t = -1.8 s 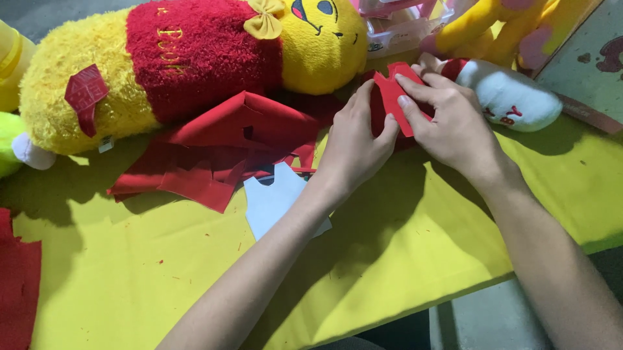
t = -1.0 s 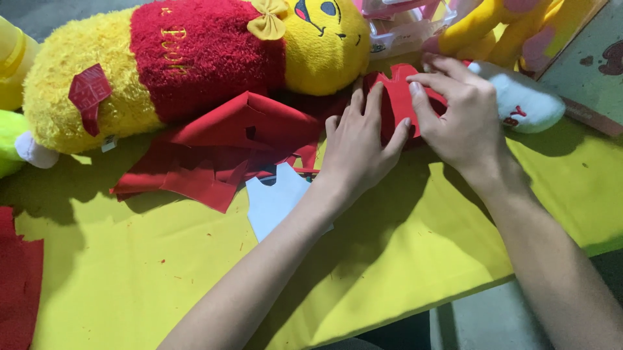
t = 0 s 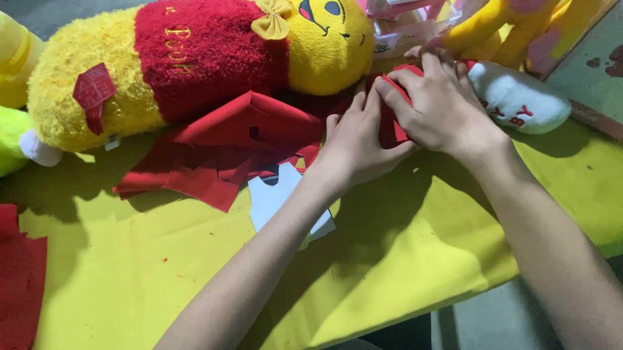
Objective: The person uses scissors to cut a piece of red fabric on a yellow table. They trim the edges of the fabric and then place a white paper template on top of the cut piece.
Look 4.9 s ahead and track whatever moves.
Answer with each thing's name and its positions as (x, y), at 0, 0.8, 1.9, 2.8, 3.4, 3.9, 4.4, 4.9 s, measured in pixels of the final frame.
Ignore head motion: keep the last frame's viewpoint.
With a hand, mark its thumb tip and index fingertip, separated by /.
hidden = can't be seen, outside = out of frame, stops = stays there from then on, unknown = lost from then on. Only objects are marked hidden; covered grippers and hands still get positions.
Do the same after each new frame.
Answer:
small red vest-shaped fabric cutout: (399, 105) (398, 103) (400, 103) (417, 104) stops
jagged red fabric scrap: (234, 149) (234, 149) (234, 149) (234, 149) (247, 141) (242, 148) (245, 145) (236, 132)
white paper template: (278, 201) (278, 201) (278, 201) (278, 201) (301, 213) (313, 204) (342, 197) (331, 202)
light green tailor's chalk: (304, 240) (304, 240) (304, 240) (304, 240) (304, 240) (319, 228) (347, 222) (342, 225)
left hand: (418, 142)/(382, 80) (416, 147)/(389, 87) (420, 155)/(381, 83) (213, 161)/(194, 134) (207, 154)/(210, 137) (249, 181)/(213, 136) (220, 158)/(212, 137) (187, 150)/(193, 136)
right hand: (380, 84)/(388, 83) (376, 85)/(387, 87) (378, 85)/(388, 84) (240, 205)/(251, 164) (259, 188)/(265, 175) (275, 173)/(287, 170) (306, 163)/(318, 161) (301, 155)/(324, 138)

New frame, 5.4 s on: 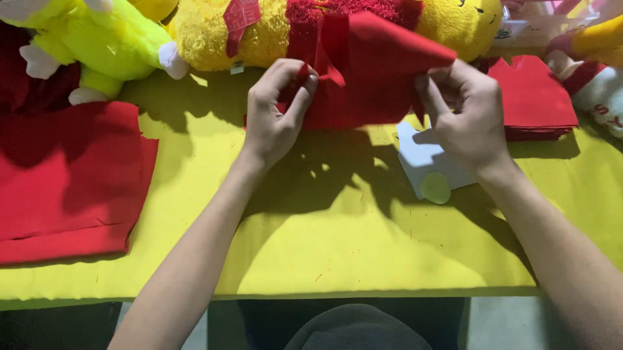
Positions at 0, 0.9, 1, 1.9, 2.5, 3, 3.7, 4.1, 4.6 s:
jagged red fabric scrap: (365, 73) (378, 72) (375, 84) (354, 120) (365, 114) (345, 115) (344, 128) stops
white paper template: (434, 161) (434, 161) (434, 161) (434, 161) (434, 161) (434, 161) (434, 161) (434, 161) (452, 162)
left hand: (311, 78)/(314, 81) (338, 105)/(369, 137) (273, 75)/(347, 83) (302, 87)/(305, 72) (286, 71)/(302, 95) (273, 71)/(288, 97) (297, 93)/(287, 108) (310, 104)/(319, 121) (378, 197)/(368, 138)
right hand: (420, 80)/(418, 85) (448, 77)/(450, 90) (456, 101)/(468, 109) (406, 154)/(388, 149) (419, 76)/(398, 72) (380, 124)/(376, 111) (386, 121)/(394, 111) (405, 149)/(421, 134) (419, 162)/(422, 104)

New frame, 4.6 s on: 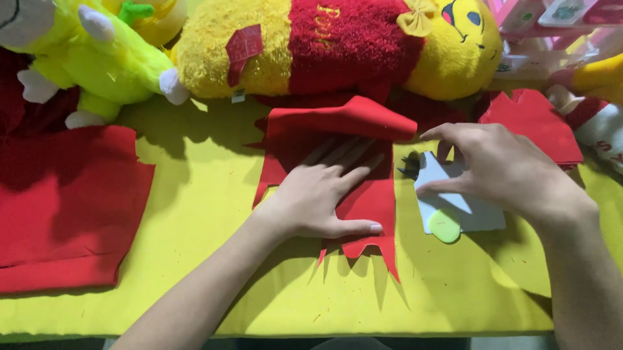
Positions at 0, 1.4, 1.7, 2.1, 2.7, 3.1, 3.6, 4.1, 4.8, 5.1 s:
jagged red fabric scrap: (346, 165) (345, 148) stops
white paper template: (456, 199) (350, 206) (349, 206) (351, 202) (352, 204) (352, 203) stops
left hand: (379, 232)/(369, 168) (338, 209)/(347, 139) (342, 211)/(344, 142) (338, 227)/(354, 167) (336, 220)/(354, 168) (333, 232)/(356, 171) (331, 228)/(353, 170) (327, 235)/(348, 170) (328, 211)/(347, 172) (328, 211)/(348, 171)
right hand: (421, 195)/(423, 136) (333, 167)/(340, 153) (341, 196)/(339, 174) (358, 235)/(341, 200) (355, 236)/(338, 200) (359, 210)/(341, 194) (365, 206)/(355, 190) (371, 207)/(356, 191) (371, 219)/(362, 193) (368, 229)/(352, 187)

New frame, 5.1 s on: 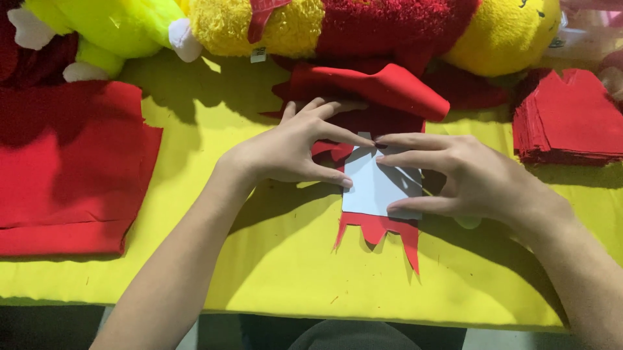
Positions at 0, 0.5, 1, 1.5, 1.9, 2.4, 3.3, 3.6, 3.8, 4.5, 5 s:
white paper template: (382, 179) (382, 176) (383, 176) (384, 176) (383, 177) (384, 177) (383, 176) (381, 174) (380, 174) (383, 174) (380, 166)
left hand: (351, 189)/(374, 148) (351, 186)/(373, 145) (352, 186)/(371, 147) (371, 213)/(389, 159) (370, 210)/(389, 157) (371, 213)/(385, 174) (369, 210)/(387, 174) (341, 162)/(373, 151) (342, 173)/(368, 156) (341, 190)/(358, 169) (350, 183)/(366, 151)
right hand: (393, 211)/(378, 166) (396, 208)/(377, 164) (397, 208)/(379, 164) (397, 201)/(384, 165) (408, 186)/(393, 160) (419, 189)/(398, 159) (418, 189)/(398, 157) (419, 190)/(398, 158) (417, 190)/(397, 160) (418, 189)/(399, 158) (414, 181)/(401, 153)

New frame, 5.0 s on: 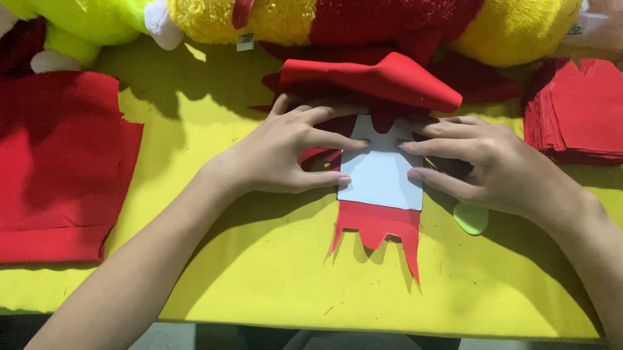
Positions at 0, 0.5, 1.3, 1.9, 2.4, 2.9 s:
left hand: (347, 185)/(366, 149) (350, 188)/(367, 150) (345, 196)/(365, 146) (345, 184)/(365, 147) (346, 183)/(364, 147) (351, 200)/(361, 153)
right hand: (416, 183)/(403, 152) (414, 194)/(404, 150) stops

